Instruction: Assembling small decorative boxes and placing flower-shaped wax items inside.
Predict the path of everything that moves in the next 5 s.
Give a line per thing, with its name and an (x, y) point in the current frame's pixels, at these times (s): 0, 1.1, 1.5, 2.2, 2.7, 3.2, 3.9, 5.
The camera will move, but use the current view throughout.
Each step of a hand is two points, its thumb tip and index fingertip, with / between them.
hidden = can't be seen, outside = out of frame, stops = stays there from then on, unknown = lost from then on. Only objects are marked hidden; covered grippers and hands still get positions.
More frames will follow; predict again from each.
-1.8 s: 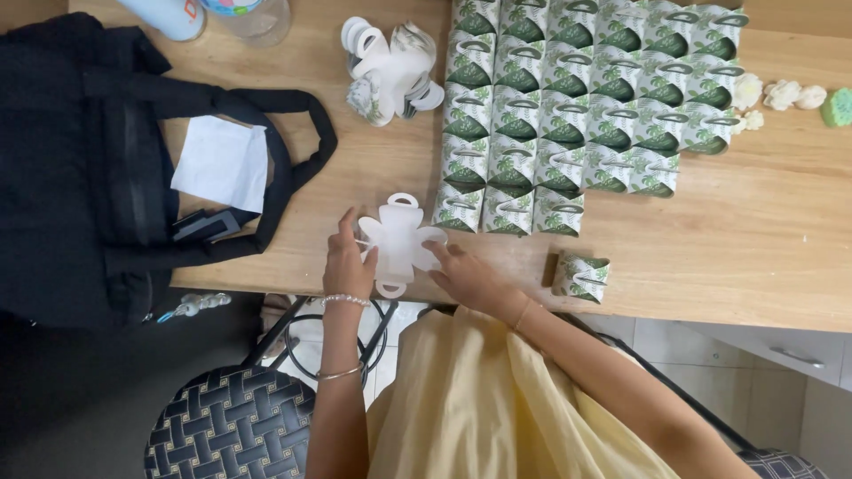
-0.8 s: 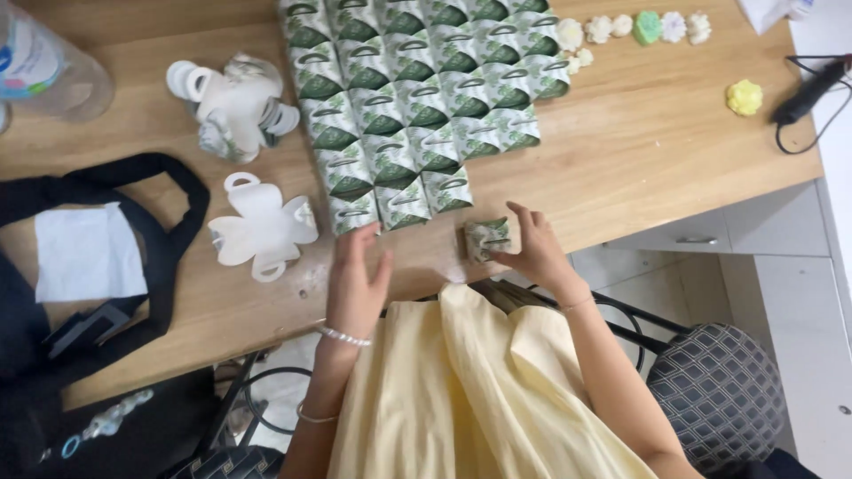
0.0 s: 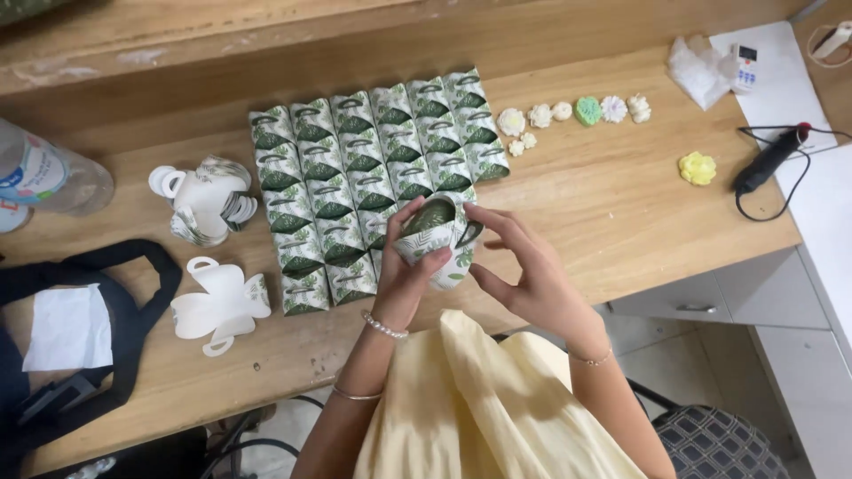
green leaf-print gift box: (437, 239) (491, 229) (493, 245) (500, 237) (482, 249) (494, 252) (498, 246) (482, 237)
left hand: (446, 250)/(423, 201) (541, 249)/(451, 195) (467, 257)/(488, 192) (531, 261)/(486, 203) (496, 285)/(449, 202) (525, 277)/(455, 223) (518, 277)/(471, 203) (514, 263)/(456, 213)
right hand: (473, 277)/(462, 210) (549, 214)/(555, 209) (618, 173)/(605, 176) (612, 183)/(613, 169) (521, 239)/(564, 201) (514, 244)/(532, 213) (518, 240)/(529, 210) (501, 244)/(512, 217)

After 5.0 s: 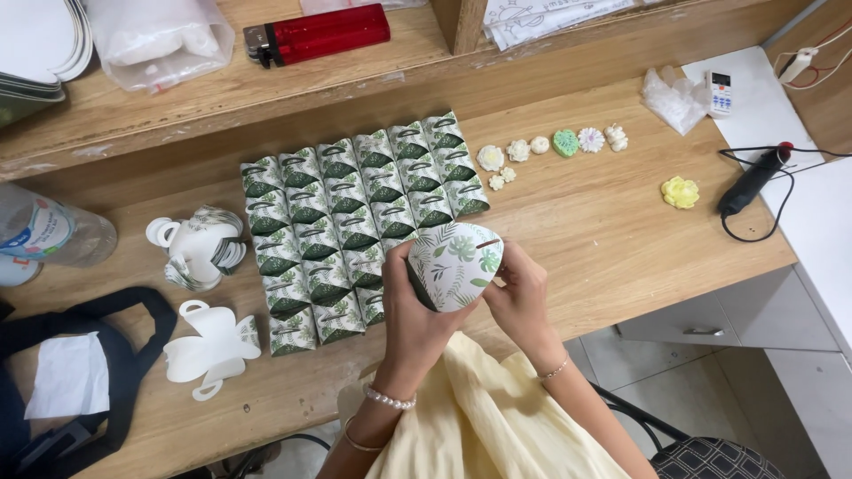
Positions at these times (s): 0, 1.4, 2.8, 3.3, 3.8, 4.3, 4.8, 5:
green leaf-print gift box: (453, 266) (444, 288) (484, 269) (460, 261) (443, 270) (442, 278) (459, 311) (457, 310)
yellow daisy wax candle: hidden (448, 277) (473, 256) (443, 242) (447, 260) hidden hidden hidden
printed plastic wrapper bag: hidden hidden (475, 262) (446, 244) (447, 263) (482, 253) (532, 251) (538, 245)
left hand: (481, 291)/(422, 244) (430, 274)/(425, 267) (459, 262)/(439, 200) (442, 263)/(407, 206) (411, 270)/(372, 224) (418, 262)/(400, 230) (434, 302)/(427, 265) (443, 294)/(428, 258)
right hand: (473, 271)/(481, 245) (472, 283)/(464, 264) (548, 182)/(551, 167) (484, 272)/(460, 271) (455, 292)/(433, 230) (483, 270)/(474, 226) (538, 251)/(522, 225) (541, 237)/(528, 222)

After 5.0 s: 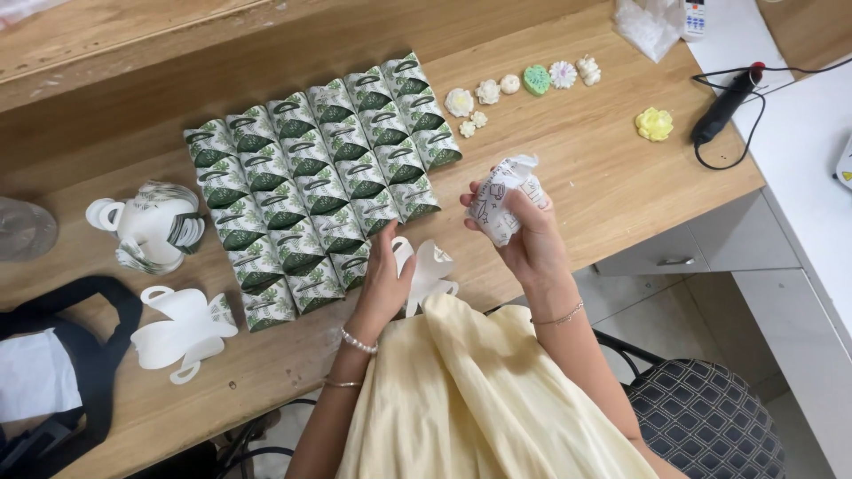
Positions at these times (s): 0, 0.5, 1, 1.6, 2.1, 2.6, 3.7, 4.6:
green leaf-print gift box: (425, 275) (422, 305) stops
yellow daisy wax candle: hidden hidden hidden hidden hidden hidden (409, 232) (399, 137)
printed plastic wrapper bag: (506, 198) (492, 196) (463, 200) (434, 196) (420, 219) (418, 225) (401, 231) (441, 164)
left hand: (414, 257)/(394, 220) (460, 203)/(457, 187) (410, 190)/(427, 199) (431, 202)/(432, 176) (424, 230)/(424, 202) (418, 242)/(422, 221) unknown
right hand: (509, 190)/(495, 174) (475, 185)/(485, 168) (479, 201)/(467, 174) (449, 190)/(492, 133) (436, 198)/(439, 173) (460, 176)/(460, 180) (434, 235)/(420, 215) (521, 192)/(542, 186)

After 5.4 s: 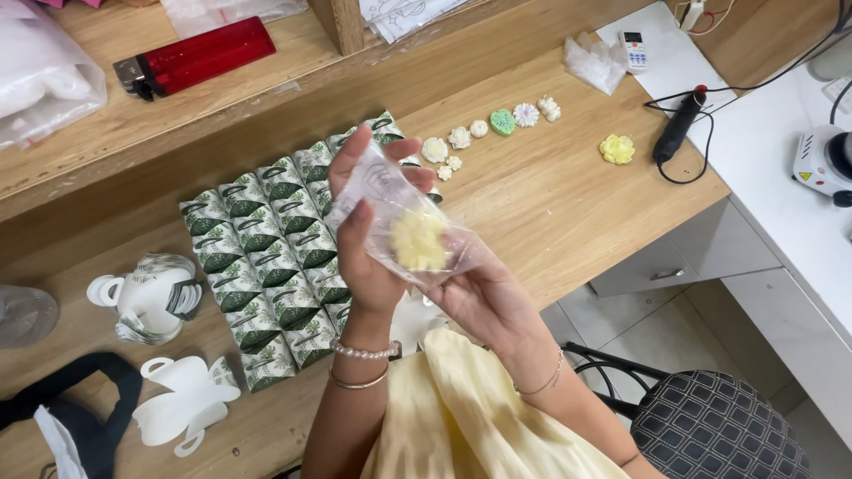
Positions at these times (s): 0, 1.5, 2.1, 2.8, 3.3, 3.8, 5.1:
yellow daisy wax candle: (419, 241) (439, 177) (421, 194) (420, 215) (412, 228) (411, 244) (403, 219)
printed plastic wrapper bag: (399, 220) (295, 328) (312, 325) (357, 256) (349, 245) (372, 207) (325, 202)
left hand: (363, 202)/(365, 137) (229, 315)/(248, 262) (266, 294)/(273, 251) (395, 232)/(383, 236) (384, 220)/(373, 219) (402, 212)/(395, 203) (360, 181)/(358, 185)
right hand: (459, 237)/(425, 225) (476, 149)/(432, 117) (458, 146)/(389, 145) (450, 180)/(392, 163) (428, 212)/(395, 182) (420, 220)/(392, 205) (438, 205)/(402, 205)

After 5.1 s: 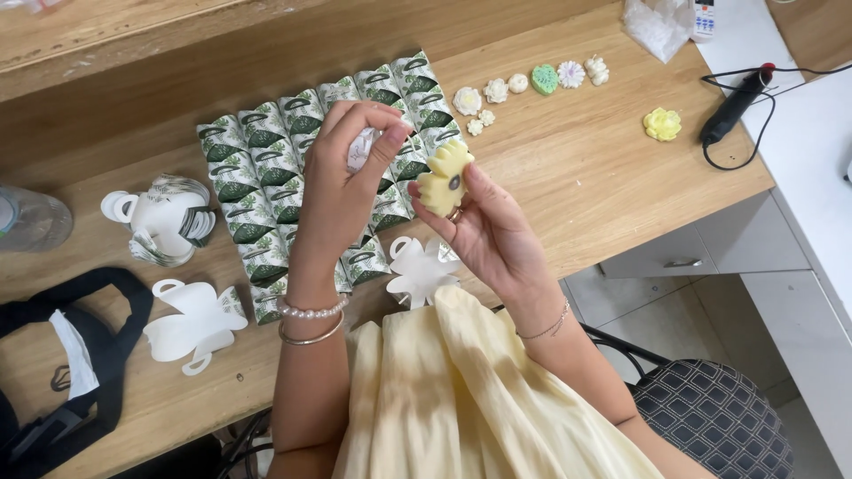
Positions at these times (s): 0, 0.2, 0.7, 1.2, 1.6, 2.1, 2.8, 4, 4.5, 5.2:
yellow daisy wax candle: (443, 177) (442, 167) (440, 175) (439, 169) (448, 182) (454, 194) (482, 175) (520, 125) (497, 117) (494, 120)
printed plastic wrapper bag: (363, 148) (360, 146) (363, 143) (357, 139) (379, 163) (409, 169) (360, 220) (413, 282) (424, 298) (432, 293)
left hand: (405, 129)/(400, 133) (398, 125)/(396, 130) (404, 121)/(401, 126) (400, 116)/(400, 122) (431, 155)/(430, 148) (439, 183)/(444, 166) (400, 204)/(399, 179) (433, 265)/(429, 252) (443, 279)/(436, 266) (448, 275)/(441, 260)
right hand: (482, 165)/(443, 160) (484, 163)/(438, 159) (479, 164)/(435, 158) (489, 166)/(458, 161) (494, 151)/(455, 125) (472, 167)/(444, 154) (505, 146)/(464, 117) (536, 112)/(514, 115) (499, 113)/(498, 111) (497, 113)/(501, 109)

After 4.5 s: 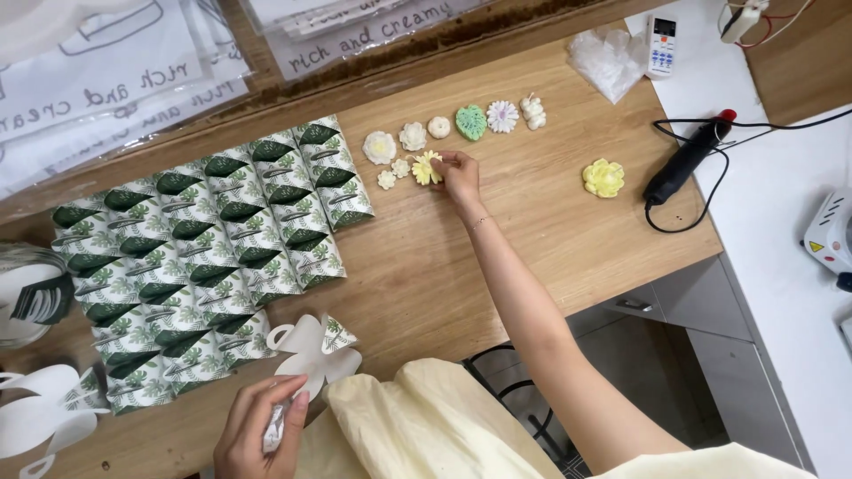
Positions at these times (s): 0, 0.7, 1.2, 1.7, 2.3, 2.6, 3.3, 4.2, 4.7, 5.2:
printed plastic wrapper bag: (276, 424) (285, 418) (264, 404) (205, 440) (228, 385) (227, 415) (209, 421) (194, 409) (187, 395) (209, 424)
left hand: (303, 397)/(300, 380) (310, 393)/(305, 373) (301, 385)/(277, 352) (247, 419)/(210, 381) (135, 370)/(197, 298) (161, 382)/(181, 339) (138, 424)/(133, 395) (163, 408)/(146, 392) (169, 380)/(217, 352) (187, 419)/(233, 391)
right hand: (433, 159)/(435, 155) (433, 157)/(439, 152) (455, 188)/(456, 177) (408, 207)/(423, 180) (230, 383)/(228, 321) (247, 376)/(252, 356) (270, 361)/(280, 365) (216, 379)/(220, 379) outside (211, 399)/(247, 295)

